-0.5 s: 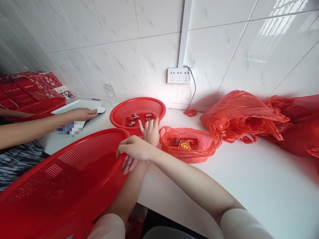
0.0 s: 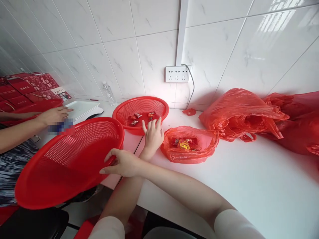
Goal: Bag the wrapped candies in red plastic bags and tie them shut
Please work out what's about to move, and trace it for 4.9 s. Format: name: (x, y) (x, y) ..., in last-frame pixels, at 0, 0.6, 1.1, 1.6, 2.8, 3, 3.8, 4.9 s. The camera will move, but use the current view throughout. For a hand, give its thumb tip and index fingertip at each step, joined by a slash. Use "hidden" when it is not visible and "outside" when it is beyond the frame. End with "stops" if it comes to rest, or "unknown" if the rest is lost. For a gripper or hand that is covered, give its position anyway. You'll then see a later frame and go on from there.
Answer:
red plastic colander basket: (72, 163) (101, 122) stops
red plastic colander basket: (141, 114) (162, 107) stops
red plastic bag: (188, 145) (188, 145) (187, 143) (208, 126) (200, 147) (197, 154) (201, 144) (202, 155)
left hand: (161, 129)/(161, 118) (164, 128)/(164, 123) (166, 132)/(162, 135) (176, 91)/(177, 95) (214, 111)/(218, 118) (204, 130)/(211, 129) (179, 123)/(173, 129) (187, 148)/(186, 149)
right hand: (98, 176)/(107, 163) (113, 162)/(109, 146) (213, 132)/(212, 136) (272, 106)/(255, 97) (234, 130)/(233, 126) (219, 132)/(216, 134) (242, 131)/(235, 129) (205, 146)/(203, 148)

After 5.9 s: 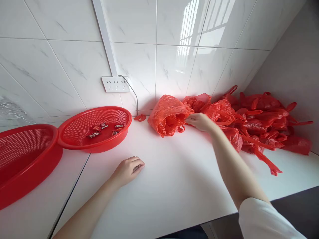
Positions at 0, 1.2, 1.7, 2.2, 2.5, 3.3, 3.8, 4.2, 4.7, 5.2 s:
red plastic bag: hidden (162, 115) (145, 137) (135, 145) (131, 140) (140, 149) (146, 134) (142, 138) (144, 148) (141, 156)
right hand: (186, 121)/(185, 121) (198, 94)/(184, 90) (165, 114)/(163, 115) (152, 135)/(151, 134) (167, 135)/(167, 135) (156, 129)/(155, 128) (164, 123)/(162, 119) unknown

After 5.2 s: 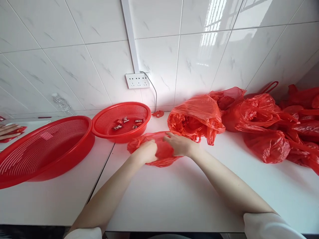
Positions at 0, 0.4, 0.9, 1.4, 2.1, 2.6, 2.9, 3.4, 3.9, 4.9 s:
red plastic colander basket: (47, 149) (47, 149) (47, 149) (47, 149) (47, 149) (47, 149) (47, 149) (47, 149) (44, 152) (95, 131)
red plastic colander basket: (122, 121) (122, 121) (122, 120) (133, 120) (151, 103) (151, 99) (144, 101) (138, 99) (160, 79) (11, 153)
red plastic bag: (159, 149) (160, 153) (150, 157) (156, 164) (154, 163) (155, 159) (151, 152) (150, 153) (146, 155) (146, 155)
handful of wrapped candies: (126, 123) (126, 123) (127, 123) (140, 122) (159, 122) (161, 126) (159, 126) (146, 152) stops
left hand: (154, 158)/(156, 156) (144, 161)/(152, 145) (137, 132)/(135, 127) (135, 141)/(139, 143) (134, 152)/(120, 151) (128, 143)/(127, 145) (126, 142)/(127, 140) (127, 139)/(131, 141) (95, 141)/(85, 136) unknown
right hand: (176, 154)/(166, 144) (176, 161)/(166, 145) (156, 167)/(146, 160) (168, 119)/(162, 122) (178, 119)/(179, 112) (185, 117)/(184, 104) (183, 118)/(182, 101) (183, 118)/(186, 101) (201, 108)/(195, 99) (132, 158)/(133, 145)

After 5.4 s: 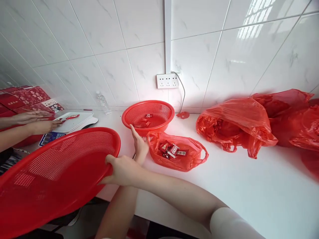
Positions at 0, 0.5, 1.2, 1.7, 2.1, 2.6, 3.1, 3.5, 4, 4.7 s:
red plastic colander basket: (55, 176) (88, 144) stops
red plastic bag: (175, 152) (175, 152) (178, 139) (198, 144) (193, 151) (189, 144) (188, 141) (190, 147) (191, 143) (191, 127)
left hand: (150, 135)/(130, 125) (137, 132)/(131, 126) (154, 109)/(153, 108) (210, 125)/(211, 115) (200, 108)/(197, 121) (190, 104)/(197, 110) (181, 122)/(191, 120) (187, 117)/(195, 120) (191, 117)/(196, 113) (165, 116)/(162, 122)
right hand: (93, 185)/(106, 168) (119, 171)/(114, 155) (220, 118)/(215, 114) (206, 113)/(201, 106) (201, 117)/(199, 109) (204, 131)/(205, 134) (197, 114)/(189, 108) (198, 123)/(191, 109) (204, 114)/(202, 117) (240, 112)/(239, 109)

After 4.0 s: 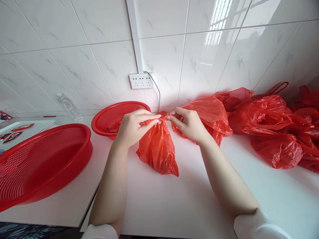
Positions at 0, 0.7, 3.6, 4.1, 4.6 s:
red plastic bag: (159, 147) (162, 130) hidden hidden hidden
red plastic bag: hidden hidden (204, 110) (200, 103) (206, 108)
bundle of red plastic bags: (207, 119) (207, 119) (204, 121) (202, 122) (200, 123)
left hand: (157, 121)/(161, 117) (136, 121)/(134, 127) (195, 131)/(193, 113) unknown
right hand: (170, 117)/(169, 120) (203, 112)/(202, 110) (197, 113)/(195, 119) (246, 87)/(236, 86) (241, 92)/(235, 82)

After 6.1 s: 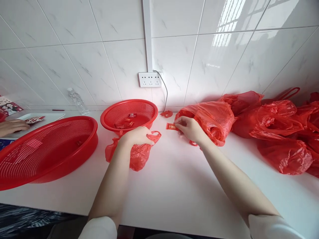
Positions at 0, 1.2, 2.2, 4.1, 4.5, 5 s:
red plastic bag: (136, 153) (160, 147) (166, 146) (162, 152) (163, 151) (164, 153)
left hand: (152, 144)/(145, 141) (160, 129)/(160, 130) (154, 144)/(149, 144) (152, 156)/(152, 151) (151, 146)/(153, 144) (151, 167)/(155, 143)
right hand: (174, 127)/(174, 127) (164, 133)/(164, 134) (181, 142)/(184, 140) (172, 152)/(166, 143) (169, 147)/(163, 141) (181, 163)/(170, 139)

